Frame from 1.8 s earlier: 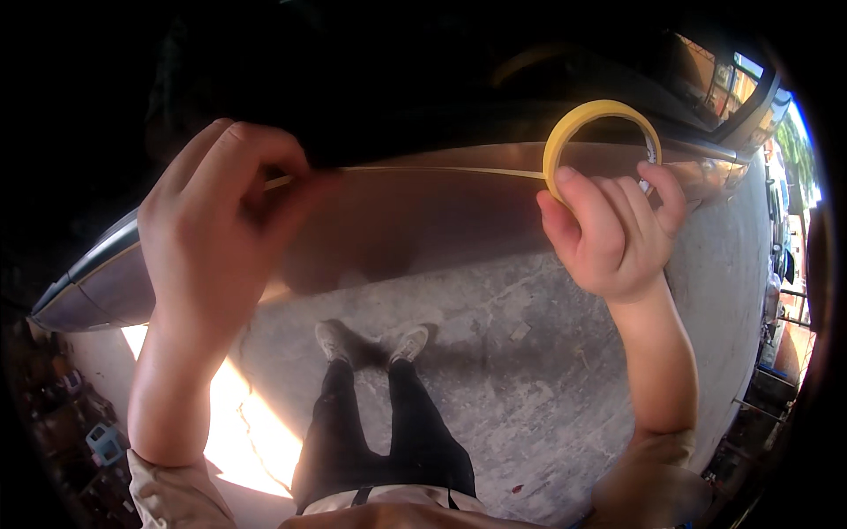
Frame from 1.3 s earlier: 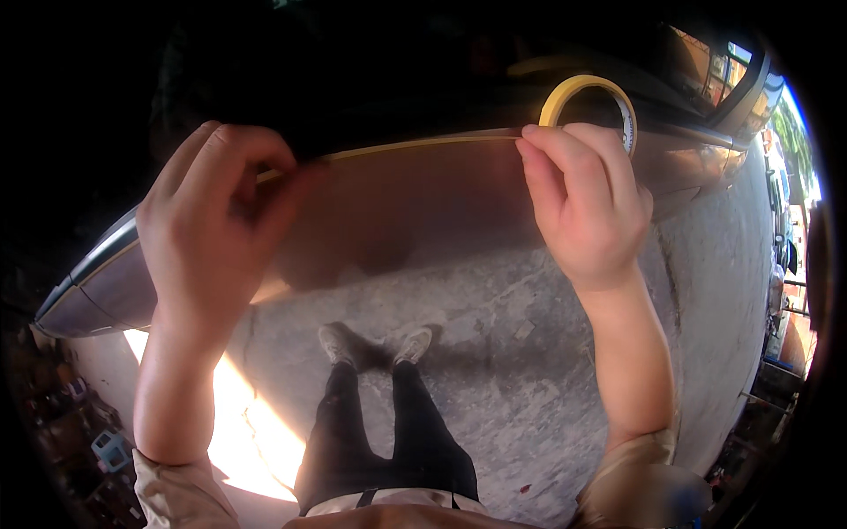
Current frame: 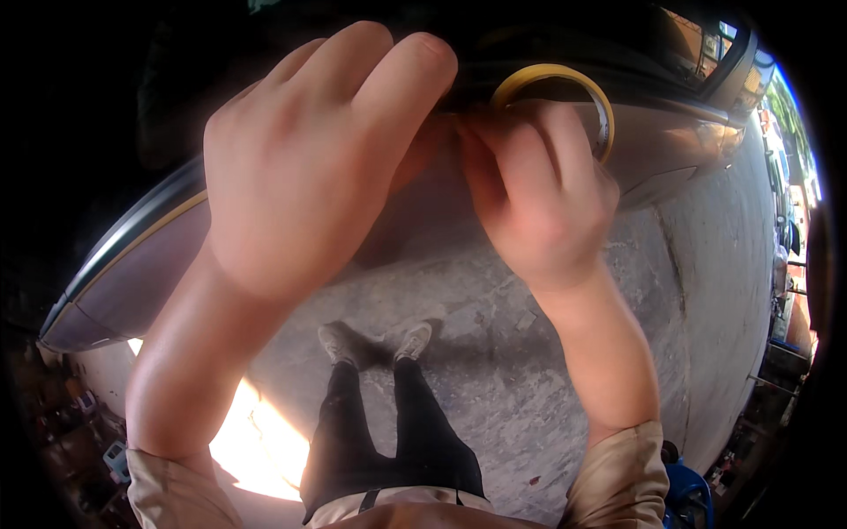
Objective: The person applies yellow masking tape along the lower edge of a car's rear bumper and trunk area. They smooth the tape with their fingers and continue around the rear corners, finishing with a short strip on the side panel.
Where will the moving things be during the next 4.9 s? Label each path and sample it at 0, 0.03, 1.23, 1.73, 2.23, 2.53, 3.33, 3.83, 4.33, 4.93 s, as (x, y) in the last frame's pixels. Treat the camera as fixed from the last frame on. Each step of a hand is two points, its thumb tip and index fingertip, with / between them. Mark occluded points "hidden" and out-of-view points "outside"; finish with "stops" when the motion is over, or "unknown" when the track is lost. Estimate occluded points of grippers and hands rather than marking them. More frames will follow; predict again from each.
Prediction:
yellow masking tape roll: (553, 112) (552, 112) (553, 110) (556, 108) (666, 99) (673, 103) (669, 93) (660, 87) (656, 95) (670, 96)
left hand: (401, 116)/(409, 85) (406, 117)/(412, 83) (371, 176)/(379, 157) (355, 163)/(342, 129) (334, 172)/(314, 140) (355, 163)/(359, 156) (504, 93)/(539, 98) (576, 100)/(603, 92) (493, 122)/(538, 84) (511, 115)/(554, 89)
right hand: (477, 124)/(485, 131) (479, 126)/(485, 131) (469, 138)/(482, 120) (519, 146)/(496, 116) (617, 129)/(633, 112) (627, 125)/(643, 113) (616, 109)/(635, 109) (610, 115)/(625, 110) (618, 126)/(628, 120) (625, 127)/(637, 111)

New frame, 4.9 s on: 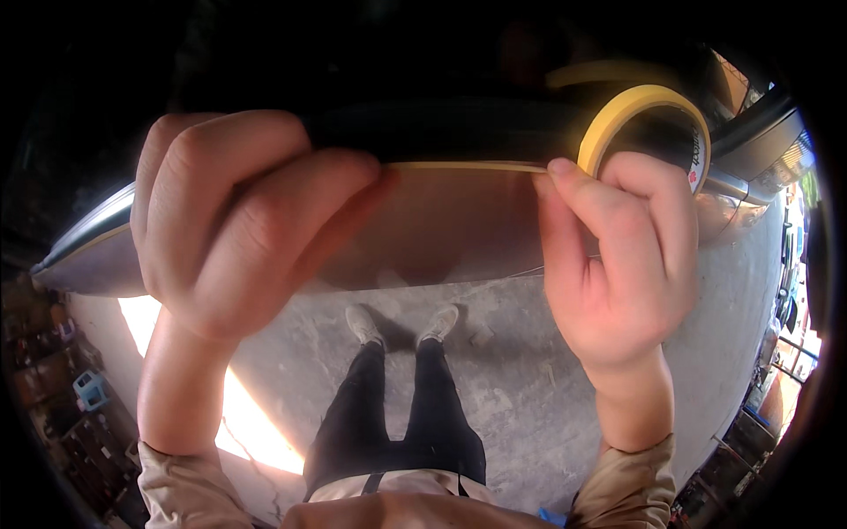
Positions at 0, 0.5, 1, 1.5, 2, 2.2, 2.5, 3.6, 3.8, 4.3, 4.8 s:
yellow masking tape roll: (643, 149) (642, 135) (646, 154) (644, 155) (643, 135) (634, 134) (671, 168) (684, 170) (684, 169) (670, 175) (741, 202)
left hand: (346, 167)/(341, 151) (316, 150)/(328, 140) (297, 159)/(308, 145) (328, 144)/(342, 129) (475, 126)/(528, 98) (467, 134)/(513, 109) (419, 135)/(440, 124) (554, 152)/(598, 149) (576, 162)/(622, 153) (545, 160)/(584, 143) (541, 173)/(592, 149)
right hand: (552, 184)/(562, 168) (560, 186)/(575, 177) (563, 172)/(575, 164) (563, 167)/(578, 159) (560, 159)/(566, 153) (552, 165)/(558, 157) (618, 196)/(623, 179) (634, 186)/(639, 173) (633, 182)/(639, 173) (630, 209)/(642, 201) (697, 204)/(720, 202)

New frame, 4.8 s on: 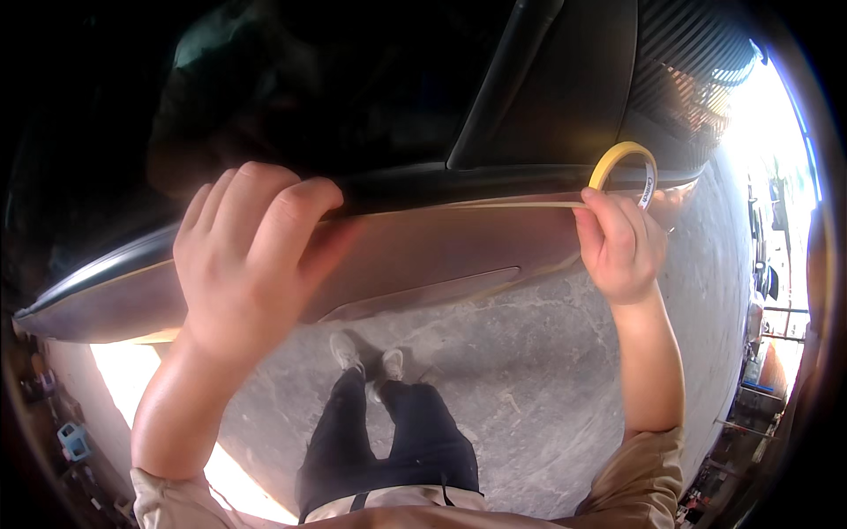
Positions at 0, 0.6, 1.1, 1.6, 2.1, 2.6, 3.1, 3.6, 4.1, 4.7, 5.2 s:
yellow masking tape roll: (623, 181) (633, 140) (637, 139) (620, 133) (618, 150) (604, 170) (589, 180) (569, 172) (598, 214) (592, 199) (592, 200)
left hand: (324, 219)/(316, 191) (146, 199)/(166, 147) (153, 198)/(180, 163) (185, 192)/(216, 166) (257, 205)/(247, 187) (370, 197)/(388, 173) (439, 198)/(496, 174) (335, 264)/(318, 239) (372, 261)/(385, 232) (364, 224)/(364, 216) (379, 223)/(383, 213)
right hand: (568, 201)/(585, 190) (597, 166)/(606, 153) (607, 179)/(618, 164) (585, 166)/(596, 157) (557, 167)/(574, 159) (539, 186)/(561, 186) (534, 198)/(554, 198) (515, 188)/(534, 192) (546, 244)/(563, 240) (535, 200)/(550, 199) (535, 197)/(551, 198)

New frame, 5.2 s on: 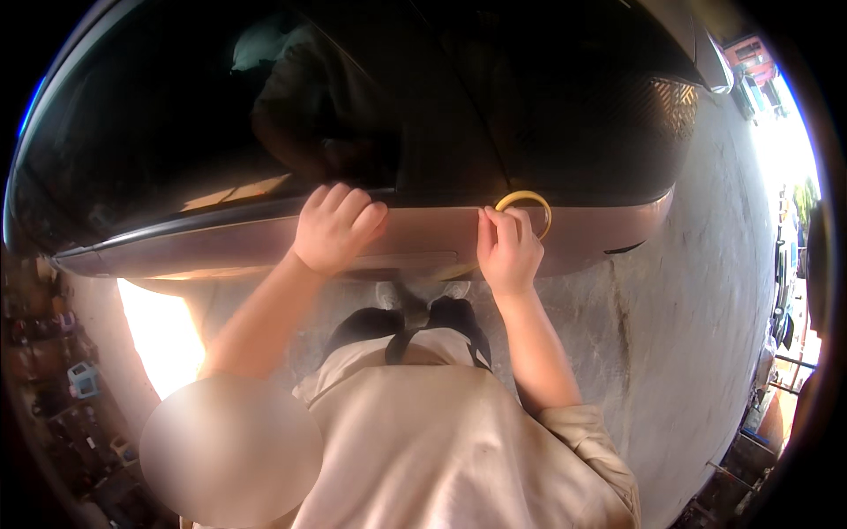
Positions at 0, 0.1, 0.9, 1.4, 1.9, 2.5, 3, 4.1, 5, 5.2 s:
yellow masking tape roll: (523, 216) (522, 214) (525, 214) (523, 213) (523, 216) (525, 216) (560, 203) (552, 211) (539, 206) (554, 209)
left hand: (375, 218)/(374, 213) (378, 218)/(375, 214) (441, 205)/(429, 200) (437, 213)/(436, 202) (433, 210)/(438, 203) (454, 215)/(458, 211) (460, 207)/(461, 203) (483, 208)/(481, 202) stops
right hand: (481, 211)/(489, 212) (480, 210)/(489, 211) (483, 211)/(493, 220) (483, 216)/(490, 214) (483, 214)/(489, 212) (485, 211)/(492, 215) (526, 218)/(525, 198) (510, 215)/(513, 206) (501, 224)/(503, 216) (513, 229)/(521, 224)

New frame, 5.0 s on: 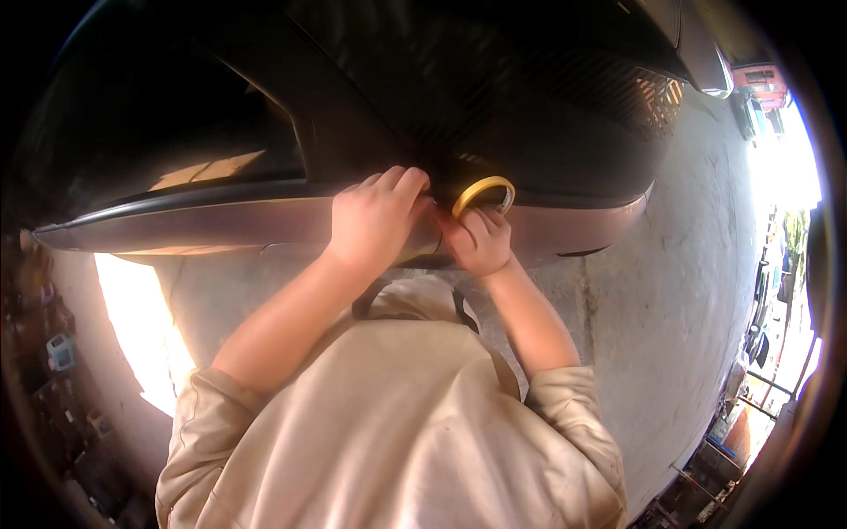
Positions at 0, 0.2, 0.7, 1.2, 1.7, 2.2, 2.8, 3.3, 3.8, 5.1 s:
yellow masking tape roll: (484, 200) (501, 204) (516, 259) (515, 251) (514, 248) (515, 259) (516, 260) (509, 260) (500, 260) (492, 264)
left hand: (424, 200)/(416, 189) (420, 201)/(414, 192) (417, 199)/(416, 193) (421, 201)/(419, 188) (410, 209)/(411, 190) (382, 215)/(379, 198) (387, 230)/(409, 212) (389, 249)/(410, 231) (317, 234)/(319, 212) (435, 248)/(455, 215)
right hand: (442, 215)/(441, 208) (456, 221)/(461, 218) (478, 264)/(485, 266) (477, 264)/(483, 264) (477, 269)/(485, 269) (475, 281)/(486, 280) (478, 278)/(487, 278) (471, 280)/(478, 277) (466, 281)/(476, 272) (458, 282)/(468, 271)

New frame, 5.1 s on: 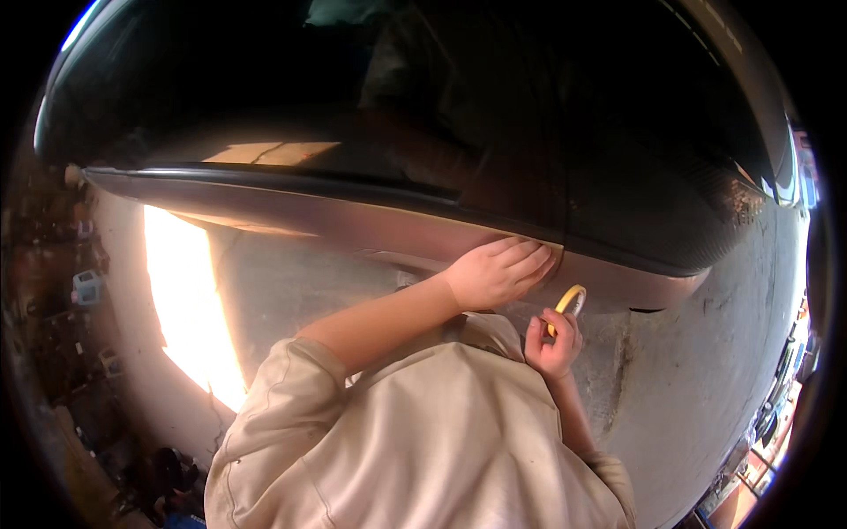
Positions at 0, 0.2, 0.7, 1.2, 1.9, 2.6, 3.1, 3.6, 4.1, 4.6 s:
yellow masking tape roll: (568, 307) (568, 305) (567, 306) (568, 312) (585, 322) (577, 337) (537, 344) (542, 345) (543, 343) (624, 270)
left hand: (521, 282)/(549, 256) (428, 262)/(450, 232) (244, 210)/(250, 190) (229, 195)/(201, 185) (556, 334)/(565, 325) (547, 348)/(553, 346) (527, 347)/(532, 331) (522, 338)/(523, 330) (516, 339)/(518, 333) (542, 274)/(554, 268)
right hand: (532, 317)/(546, 310) (537, 313)/(549, 306) (534, 319)/(548, 309) (541, 327)/(557, 312) (562, 345)/(578, 320) (553, 355)/(565, 327) (538, 355)/(540, 329) (538, 357)/(543, 332) (535, 361)/(540, 345) (595, 278)/(607, 275)

